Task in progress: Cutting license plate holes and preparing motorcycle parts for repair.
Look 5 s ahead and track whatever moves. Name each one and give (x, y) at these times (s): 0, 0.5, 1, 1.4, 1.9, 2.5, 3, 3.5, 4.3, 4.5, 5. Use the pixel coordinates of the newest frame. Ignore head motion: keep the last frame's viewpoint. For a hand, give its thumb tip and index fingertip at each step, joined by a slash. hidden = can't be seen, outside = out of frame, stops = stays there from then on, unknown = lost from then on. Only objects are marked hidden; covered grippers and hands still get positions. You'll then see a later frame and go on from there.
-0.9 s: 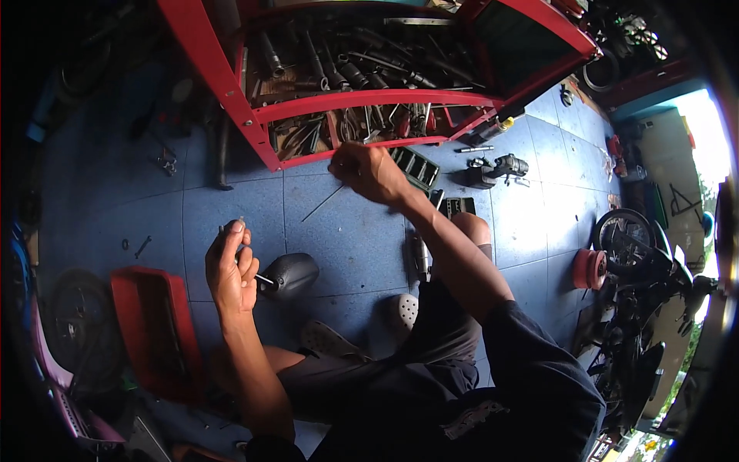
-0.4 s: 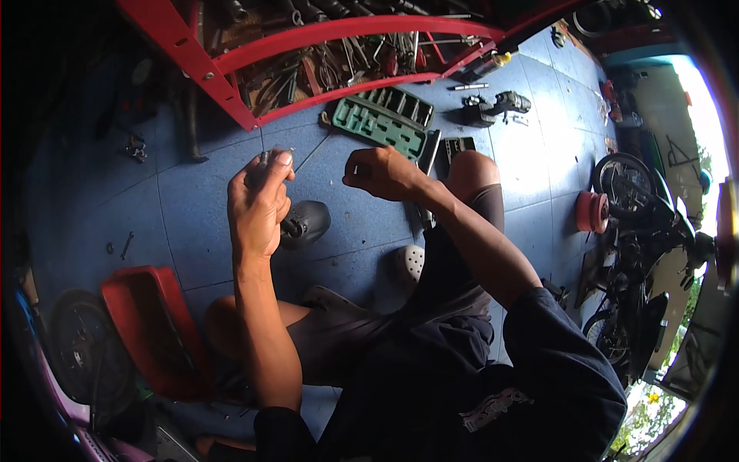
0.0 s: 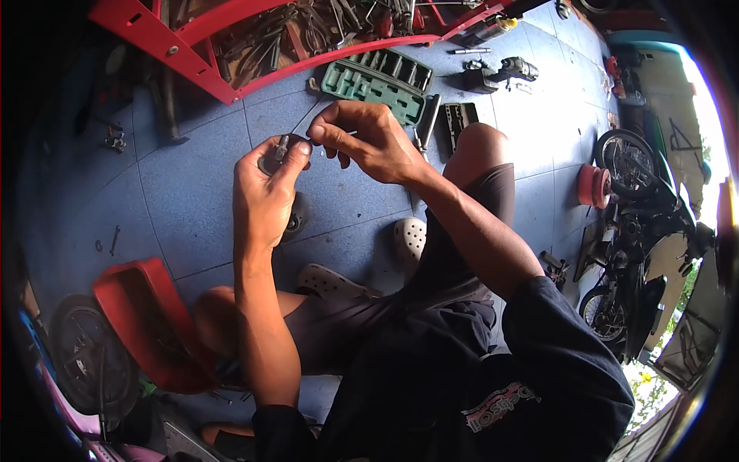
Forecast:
black motorcycle side mirror: (293, 213) (262, 263) (254, 261) (247, 235) (230, 277) (237, 220) (268, 216) (256, 209) (249, 210) (256, 211) (289, 213)
dark-handled metal pliers: hidden hidden hidden hidden hidden (317, 122) (308, 142) (300, 157) (308, 146) stops
small shiny metal part: (309, 141) (260, 205) (239, 218) (230, 172) (196, 227) (208, 153) (250, 145) (239, 155) (256, 134) (247, 144) (253, 147)
left hand: (303, 145)/(307, 155) (246, 215)/(249, 216) (231, 228)/(233, 231) (222, 182)/(228, 186) (194, 238)/(198, 237) (199, 162)/(207, 165) (245, 159)/(252, 154) (234, 165)/(242, 170) (230, 166)/(231, 156) (222, 158)/(226, 159) (243, 158)/(249, 158)
right hand: (316, 131)/(318, 138) (341, 24)/(362, 15) (351, 26)/(359, 30) (359, 30)/(371, 44) (252, 51)/(248, 42) (334, 145)/(318, 114) (318, 170)/(315, 143) (309, 188)/(315, 161) (316, 167)/(320, 147) (311, 178)/(311, 151) (313, 176)/(323, 153)

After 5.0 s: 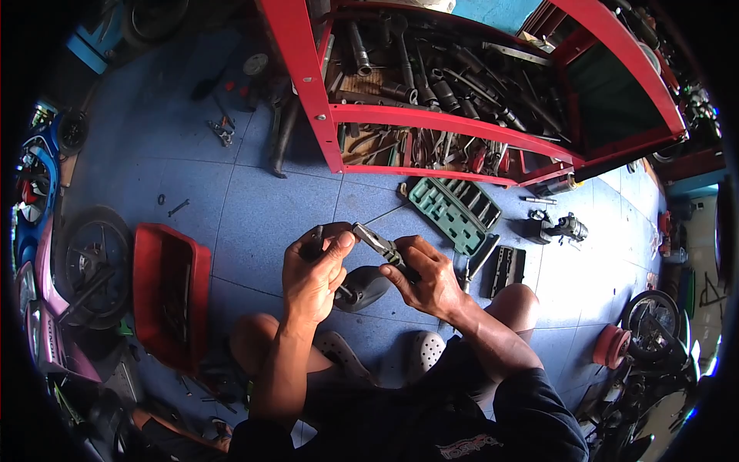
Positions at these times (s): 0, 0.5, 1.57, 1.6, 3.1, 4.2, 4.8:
black motorcycle side mirror: (358, 289) (348, 274) (357, 271) (357, 271) (350, 272) outside hidden
dark-handled metal pliers: (387, 251) (380, 255) (394, 255) (394, 255) (392, 254) outside hidden

